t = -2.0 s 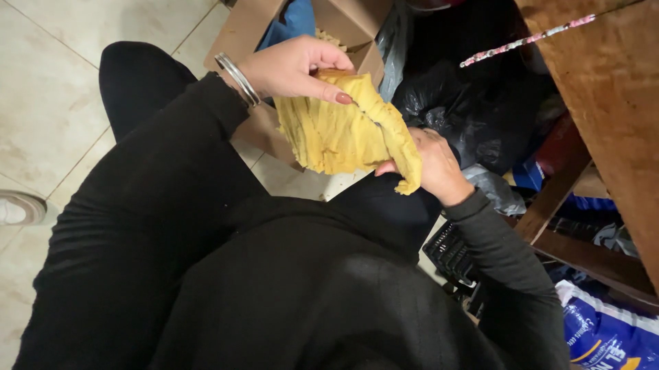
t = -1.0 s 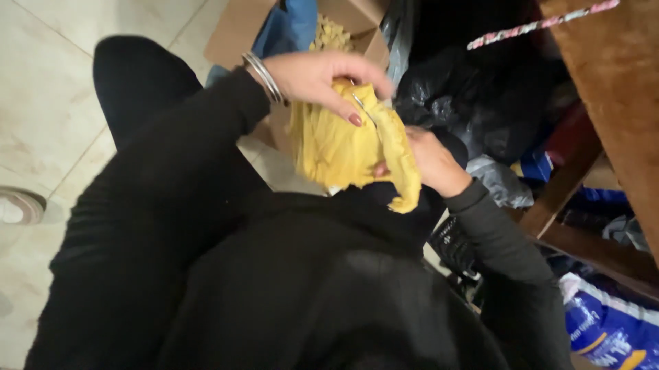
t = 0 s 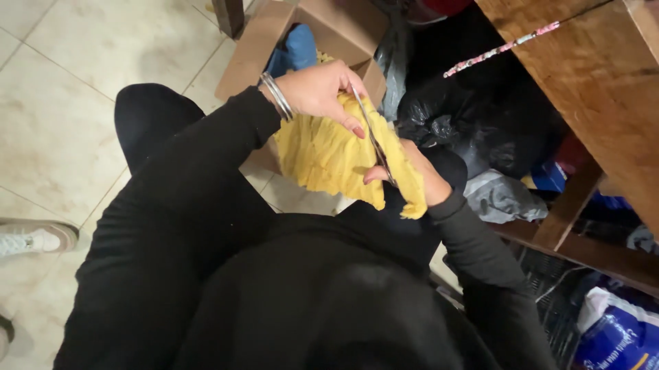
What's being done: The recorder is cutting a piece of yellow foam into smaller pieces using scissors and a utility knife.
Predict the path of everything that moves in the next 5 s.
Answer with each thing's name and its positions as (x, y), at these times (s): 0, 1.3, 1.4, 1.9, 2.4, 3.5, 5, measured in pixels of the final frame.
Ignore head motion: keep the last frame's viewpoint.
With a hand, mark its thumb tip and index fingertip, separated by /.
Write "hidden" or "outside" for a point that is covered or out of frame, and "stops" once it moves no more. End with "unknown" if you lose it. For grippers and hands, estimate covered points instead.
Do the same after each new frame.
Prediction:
large yellow foam sheet: (324, 154) outside outside outside hidden hidden hidden
metal scissors: (376, 146) (392, 89) (388, 87) (382, 98) (394, 82) (352, 147) (347, 131)
narrow yellow foam strip: (403, 168) (374, 91) (370, 92) (366, 91) (367, 89) (347, 102) (338, 100)
right hand: (363, 183)/(368, 144) (368, 104)/(372, 111) (365, 103)/(371, 113) (363, 111)/(372, 121) (366, 104)/(367, 109) (337, 169)/(346, 141) (333, 161)/(346, 154)

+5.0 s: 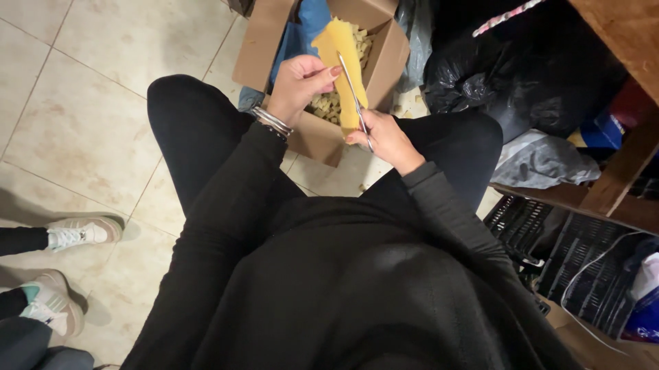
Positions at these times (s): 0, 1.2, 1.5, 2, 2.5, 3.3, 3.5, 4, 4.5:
metal scissors: (357, 105) (342, 94) (334, 87) (347, 56) (350, 69) (334, 49) (336, 52) (380, 31) (371, 54)
narrow yellow foam strip: (343, 72) (331, 99) (323, 94) (321, 87) (320, 80) (317, 72) (319, 70) (300, 30) (289, 51)
left hand: (336, 73)/(329, 78) (339, 56)/(351, 52) (308, 32)/(329, 43) (305, 44)/(303, 43) (317, 80)/(310, 55) (314, 83)/(305, 82) (316, 79)/(306, 79) (288, 44)/(283, 39) (266, 69)/(268, 64)
right hand: (344, 140)/(359, 130) (335, 128)/(343, 127) (333, 122)/(338, 122) (329, 89)/(334, 76) (346, 85)/(348, 64) (347, 80)/(347, 64) (348, 78)/(346, 63) (366, 64)/(371, 62) (360, 127)/(351, 117)

